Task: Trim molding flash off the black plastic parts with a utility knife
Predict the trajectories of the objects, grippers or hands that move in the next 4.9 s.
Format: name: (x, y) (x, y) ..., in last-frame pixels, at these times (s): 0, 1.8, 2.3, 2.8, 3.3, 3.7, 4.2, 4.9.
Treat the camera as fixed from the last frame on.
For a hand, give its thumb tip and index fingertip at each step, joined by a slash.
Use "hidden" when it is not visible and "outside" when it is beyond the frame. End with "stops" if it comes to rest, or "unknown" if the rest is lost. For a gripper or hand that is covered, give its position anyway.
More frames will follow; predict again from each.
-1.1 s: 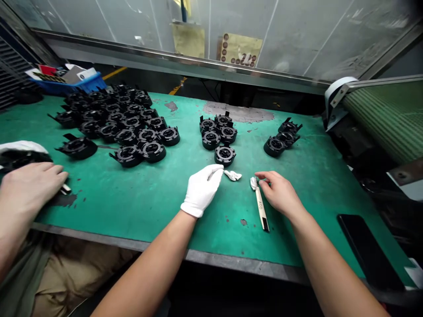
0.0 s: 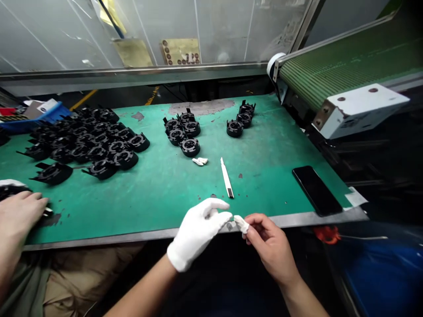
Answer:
white finger cot: (229, 225) (203, 162) (203, 162) (203, 162) (203, 162) (203, 162) (203, 162) (227, 195)
white finger cot: (241, 224) (236, 237) (236, 219) hidden hidden hidden hidden hidden
left hand: (231, 217)/(229, 214) (265, 232)/(279, 239) (228, 230)/(232, 220) (232, 243)/(239, 246) (232, 226)/(235, 236) (240, 247)/(245, 249) (236, 258)/(239, 266) (209, 207)/(213, 199)
right hand: (245, 228)/(242, 226) (237, 237)/(233, 233) (235, 210)/(226, 221) (240, 204)/(234, 220) (236, 213)/(229, 221) (239, 202)/(240, 211) (216, 183)/(213, 180) (221, 200)/(220, 205)

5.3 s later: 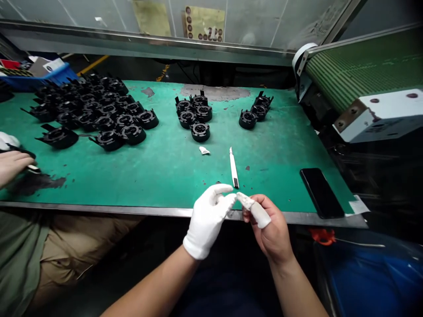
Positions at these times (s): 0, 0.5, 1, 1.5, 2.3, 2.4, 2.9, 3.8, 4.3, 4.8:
white finger cot: (204, 151) (204, 151) (204, 151) (204, 151) (204, 151) (204, 151) (204, 151) (204, 151) (202, 153) (207, 175)
white finger cot: (245, 201) (244, 206) (239, 207) (244, 215) (250, 204) (249, 204) hidden hidden hidden hidden
left hand: (236, 198)/(233, 194) (243, 205)/(246, 207) (241, 210)/(244, 214) (240, 214)/(244, 220) (243, 209)/(248, 207) (242, 208)/(246, 209) (243, 223)/(248, 225) (248, 235)/(247, 241) (214, 230)/(218, 238) (205, 190)/(204, 183)
right hand: (250, 204)/(249, 206) (253, 209)/(249, 211) (241, 211)/(248, 218) (244, 209)/(240, 209) (248, 197)/(244, 210) (248, 197)/(244, 211) (245, 200)/(245, 201) (239, 193)/(243, 204) (208, 156)/(207, 155) (204, 179)/(208, 185)

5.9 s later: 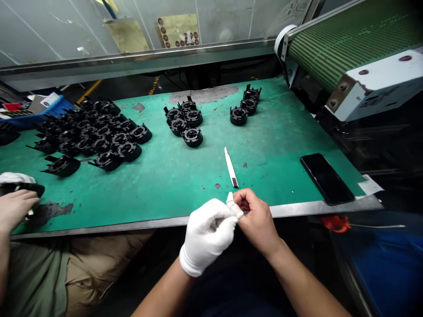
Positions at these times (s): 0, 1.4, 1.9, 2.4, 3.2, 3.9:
white finger cot: (235, 210) (232, 210) hidden hidden (248, 220) (214, 216)
left hand: (231, 214)/(234, 222) (229, 217)/(230, 224) (236, 212)/(237, 214) (240, 221)/(236, 231) (246, 222)/(245, 229) (206, 195)/(217, 193)
right hand: (229, 205)/(234, 206) (232, 201)/(238, 215) (248, 202)/(246, 215) (247, 214)/(245, 222) (250, 202)/(240, 221) (224, 230)/(222, 219)

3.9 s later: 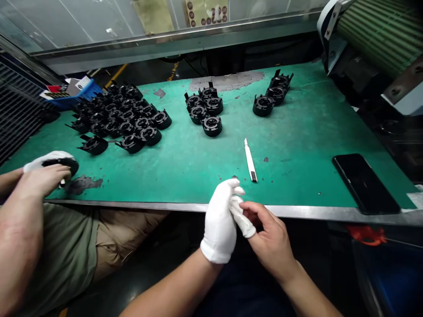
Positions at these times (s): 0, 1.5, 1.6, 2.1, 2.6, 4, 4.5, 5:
white finger cot: (236, 205) (255, 200) (255, 203) (255, 206) (252, 200) hidden hidden (226, 210)
left hand: (226, 184)/(236, 183) (259, 205)/(254, 202) (260, 206)/(258, 206) (255, 203)/(253, 209) (251, 207)/(254, 212) (254, 209)/(252, 217) (257, 221)/(260, 228) (207, 175)/(225, 183)
right hand: (241, 221)/(240, 209) (257, 210)/(257, 203) (256, 213)/(256, 207) (260, 207)/(266, 216) (253, 205)/(259, 216) (259, 204)/(257, 211) (254, 198)/(254, 216) (235, 224)/(230, 215)

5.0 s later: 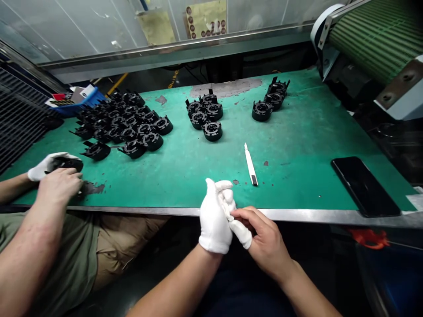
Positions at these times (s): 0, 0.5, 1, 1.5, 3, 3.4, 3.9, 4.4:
white finger cot: (229, 214) (250, 212) (251, 194) (257, 197) (254, 204) (256, 204) (259, 217) (259, 208)
left hand: (209, 180)/(227, 187) (251, 203)/(246, 211) (249, 191)/(246, 199) (243, 196)/(242, 194) (252, 204)/(253, 206) (256, 208)/(255, 213) (253, 213)/(254, 223) (254, 213)/(255, 224)
right hand: (237, 228)/(232, 219) (255, 213)/(256, 216) (281, 196)/(263, 204) (265, 200)/(261, 203) (262, 211)/(260, 212) (257, 214)/(259, 214) (261, 207)/(261, 216) (254, 201)/(255, 203)

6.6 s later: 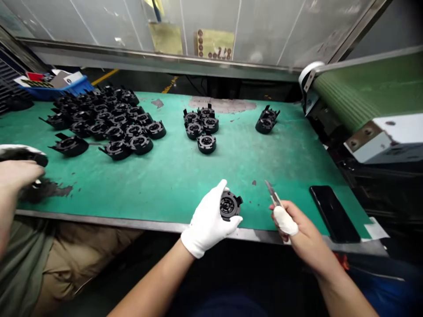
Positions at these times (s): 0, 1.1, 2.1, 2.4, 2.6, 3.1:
white utility knife: hidden (277, 189) (245, 207) (232, 199) (233, 197) (239, 190)
round black plastic part: (229, 206) (226, 214) (209, 208) (209, 208) (209, 208) (208, 211)
left hand: (238, 217)/(225, 182) (238, 233)/(229, 192) (227, 227)/(202, 186) (224, 220)/(204, 186) (223, 219)/(204, 187) (203, 221)/(206, 189)

